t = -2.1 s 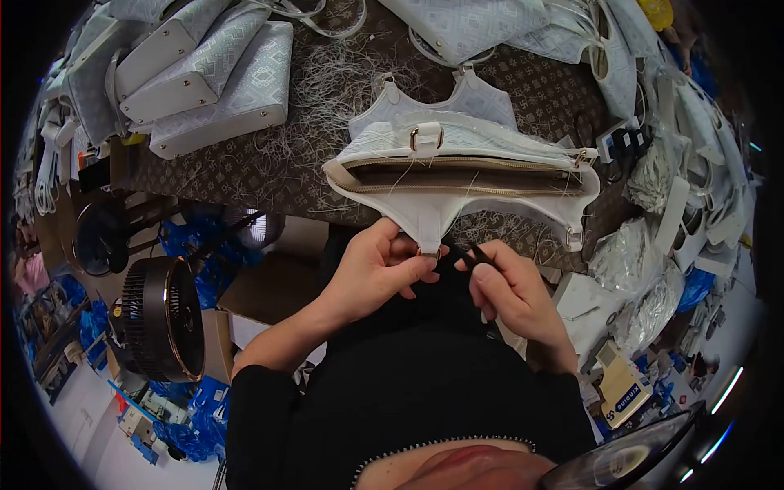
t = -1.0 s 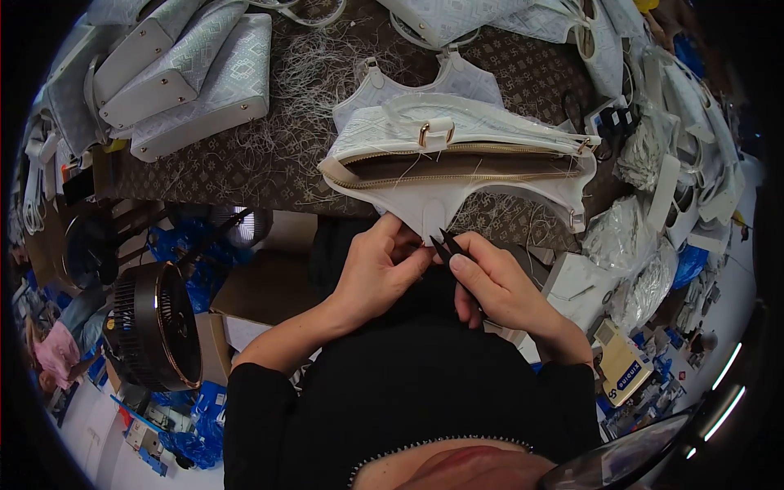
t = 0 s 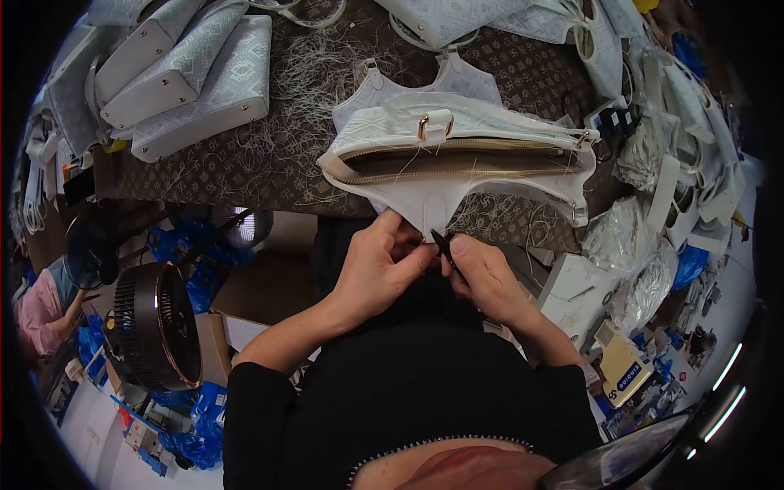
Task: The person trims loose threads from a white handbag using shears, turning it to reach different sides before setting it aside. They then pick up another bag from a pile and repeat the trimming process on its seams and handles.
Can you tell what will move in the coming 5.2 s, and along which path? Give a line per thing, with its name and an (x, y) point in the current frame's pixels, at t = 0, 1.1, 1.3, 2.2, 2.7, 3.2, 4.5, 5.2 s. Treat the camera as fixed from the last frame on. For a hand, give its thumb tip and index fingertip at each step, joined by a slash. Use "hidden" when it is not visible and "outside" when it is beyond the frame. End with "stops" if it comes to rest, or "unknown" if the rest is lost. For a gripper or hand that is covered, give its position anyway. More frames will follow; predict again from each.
black thread shears: (445, 247) (510, 245) (476, 223) (667, 268) (652, 245) (514, 148) (448, 114) (582, 166)
white patterned handbag: (456, 162) (462, 150) (479, 137) (488, 121) (465, 110) (481, 109) (502, 112) (487, 133)
left hand: (430, 246)/(426, 218) (426, 245)/(416, 218) (400, 208)/(425, 186) (435, 34)/(452, 74) (424, 19)/(444, 56) (421, 21)/(442, 59) (424, 155)/(430, 133) (351, 73)/(362, 87)
right hand: (458, 241)/(449, 272) (483, 230)/(480, 202) (452, 221)/(445, 183) (657, 238)/(669, 221) (637, 217)/(645, 198) (476, 134)/(486, 128) (430, 130)/(429, 131) (565, 152)/(572, 127)

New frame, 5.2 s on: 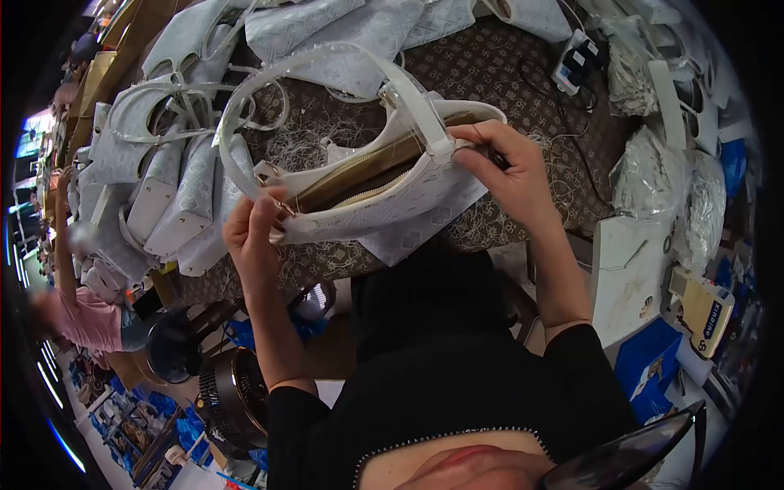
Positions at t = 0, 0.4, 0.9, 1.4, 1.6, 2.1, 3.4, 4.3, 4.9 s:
black thread shears: (492, 154) (493, 137) (500, 166) (525, 171) (497, 169) (459, 139) (641, 162) (476, 136) (479, 146)
white patterned handbag: (374, 186) (404, 170) (409, 155) (399, 182) (392, 183) (390, 170) (335, 68) (413, 160) (405, 335)
left hand: (260, 200)/(280, 198) (417, 122)/(418, 113) (413, 98)/(429, 115) (444, 207)/(436, 199) (437, 218)/(427, 213) (438, 195)/(427, 177) (286, 162)/(264, 154) (355, 155)/(320, 131) outside
right hand: (464, 153)/(463, 123) (461, 145)/(459, 124) (470, 156)/(470, 147) (497, 176)/(486, 158) (478, 179)/(470, 168) (451, 159)/(451, 157) (628, 143)/(607, 130) (466, 130)/(466, 123) (464, 139)/(460, 130)

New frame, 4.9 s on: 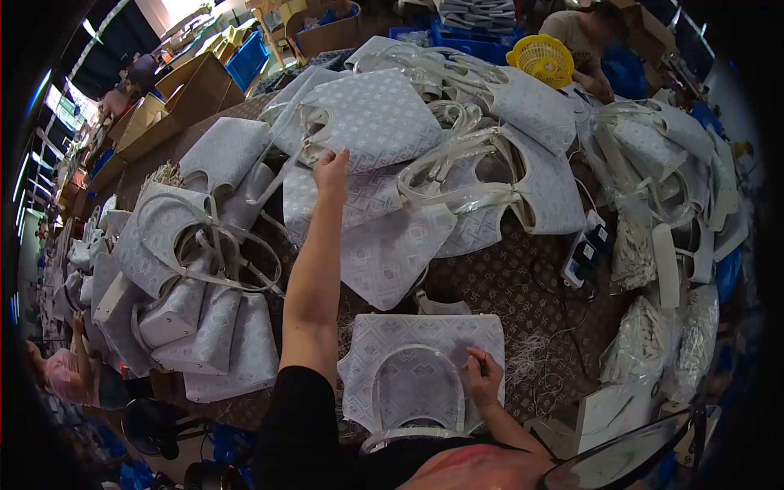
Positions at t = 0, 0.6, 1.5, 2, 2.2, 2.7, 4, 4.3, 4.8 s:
black thread shears: (483, 366) (595, 367) (569, 370) (575, 388) (579, 408) (398, 459) (570, 474) (550, 413) (554, 412)
white patterned handbag: (371, 119) (387, 479) (409, 456) (405, 462) (421, 461) outside (421, 486) (450, 488) (468, 470)
left hand: (344, 148)/(344, 155) (299, 401)/(305, 390) (319, 422)/(323, 414) (316, 434)/(319, 425) (350, 450)/(344, 440) (354, 461)/(336, 443) (348, 444)/(337, 434) (335, 434)/(324, 429) (474, 430)/(479, 413)
right hand: (470, 359)/(469, 351) (592, 371)/(593, 353) (557, 365)/(540, 358) (560, 376)/(555, 365) (566, 393)/(561, 381) (381, 469)/(386, 452) (523, 467)/(506, 451) (529, 415)/(521, 400) (528, 425)/(523, 404)

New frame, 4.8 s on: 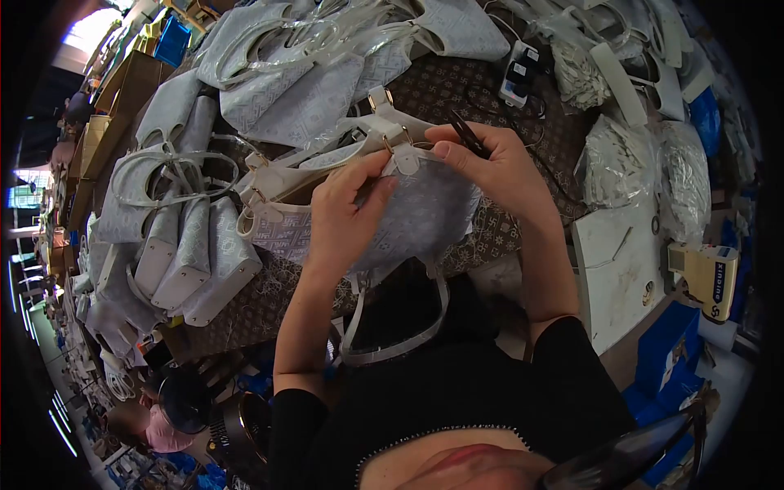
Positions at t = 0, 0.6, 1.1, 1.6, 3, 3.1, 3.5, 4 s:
black thread shears: (469, 136) (442, 138) (473, 153) (436, 172) (481, 177) (471, 189) (474, 198) (478, 187)
white patterned handbag: (374, 202) (371, 211) (368, 208) (366, 215) (371, 227) (366, 237) (377, 232) (364, 239)
left hand: (392, 184)/(386, 160) (395, 202)/(391, 179) (391, 230)/(395, 222) (390, 227)/(393, 219) (278, 145)/(278, 174) (329, 146)/(318, 187) (406, 168)/(341, 170) (309, 196)/(293, 211)
right hand: (436, 148)/(431, 139) (424, 158)/(430, 158) (447, 178)/(447, 181) (419, 204)/(427, 205) (446, 191)/(442, 181) (442, 201)/(438, 189) (447, 210)/(443, 197) (447, 202)/(442, 190)

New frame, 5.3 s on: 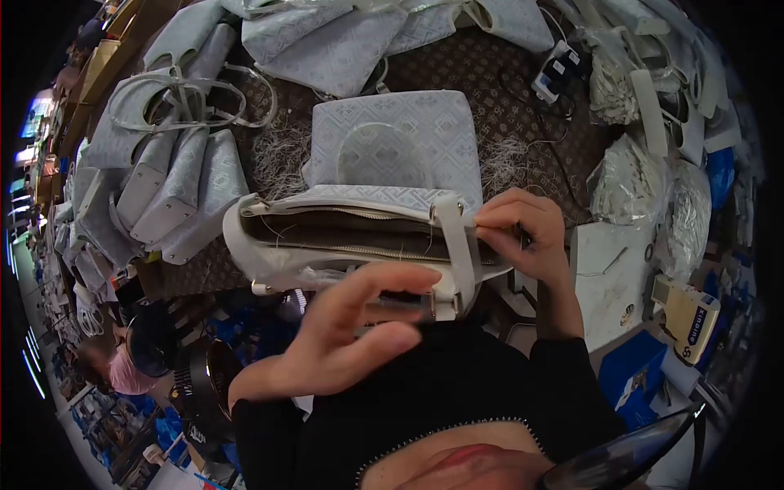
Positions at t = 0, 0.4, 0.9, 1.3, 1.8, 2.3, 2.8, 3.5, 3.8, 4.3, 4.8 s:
black thread shears: (522, 235) (510, 309) (509, 280) (500, 282) (500, 266) (499, 273) (500, 281) (492, 303) hidden hidden hidden
white patterned handbag: (368, 235) (382, 240) (375, 232) (362, 237) (338, 240) (339, 238) (338, 250) (319, 248) stops
left hand: (402, 315)/(424, 278) (438, 280)/(456, 285) (440, 302)/(453, 264) (438, 306)/(452, 265) (414, 293)/(435, 274) (420, 288)/(431, 287) (348, 383)/(374, 351) (264, 286)/(277, 259) (238, 268)/(269, 247) (247, 254)/(267, 260) (260, 263)/(274, 266)
right hand: (477, 234)/(478, 221) (468, 291)/(471, 281) (468, 274)/(468, 262) (457, 280)/(452, 260) (452, 273)/(450, 254) (453, 277)/(450, 257) (454, 286)/(453, 267) (456, 298)/(449, 286) (457, 291)/(450, 276) stops

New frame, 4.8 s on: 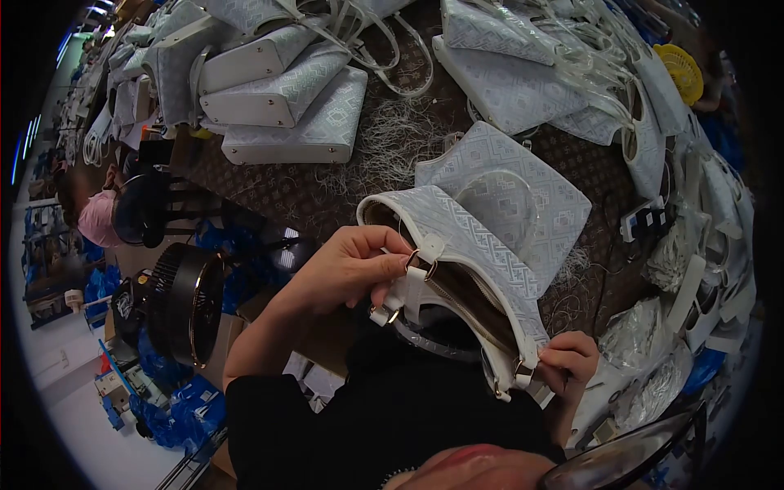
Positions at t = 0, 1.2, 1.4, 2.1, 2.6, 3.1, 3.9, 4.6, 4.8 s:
black thread shears: hidden (611, 309) (612, 306) (634, 422) (504, 271) (494, 275) (492, 274) (482, 261) (478, 256)
white patterned handbag: (459, 272) (501, 262) (503, 255) (500, 265) (500, 292) (489, 303) stops
left hand: (408, 257)/(411, 264) (508, 113)/(494, 150) (503, 120)/(491, 131) (512, 161)/(500, 188) (498, 203)/(493, 235) (484, 217)/(484, 245) (481, 218)/(482, 245) stops
right hand: (533, 362)/(542, 354) (586, 300)/(588, 296) (587, 296)/(590, 289) (631, 430)/(652, 389) (491, 272)/(505, 270) (481, 279)/(495, 276) (479, 278)/(495, 275) (492, 261)/(494, 273) (486, 262)/(493, 273)

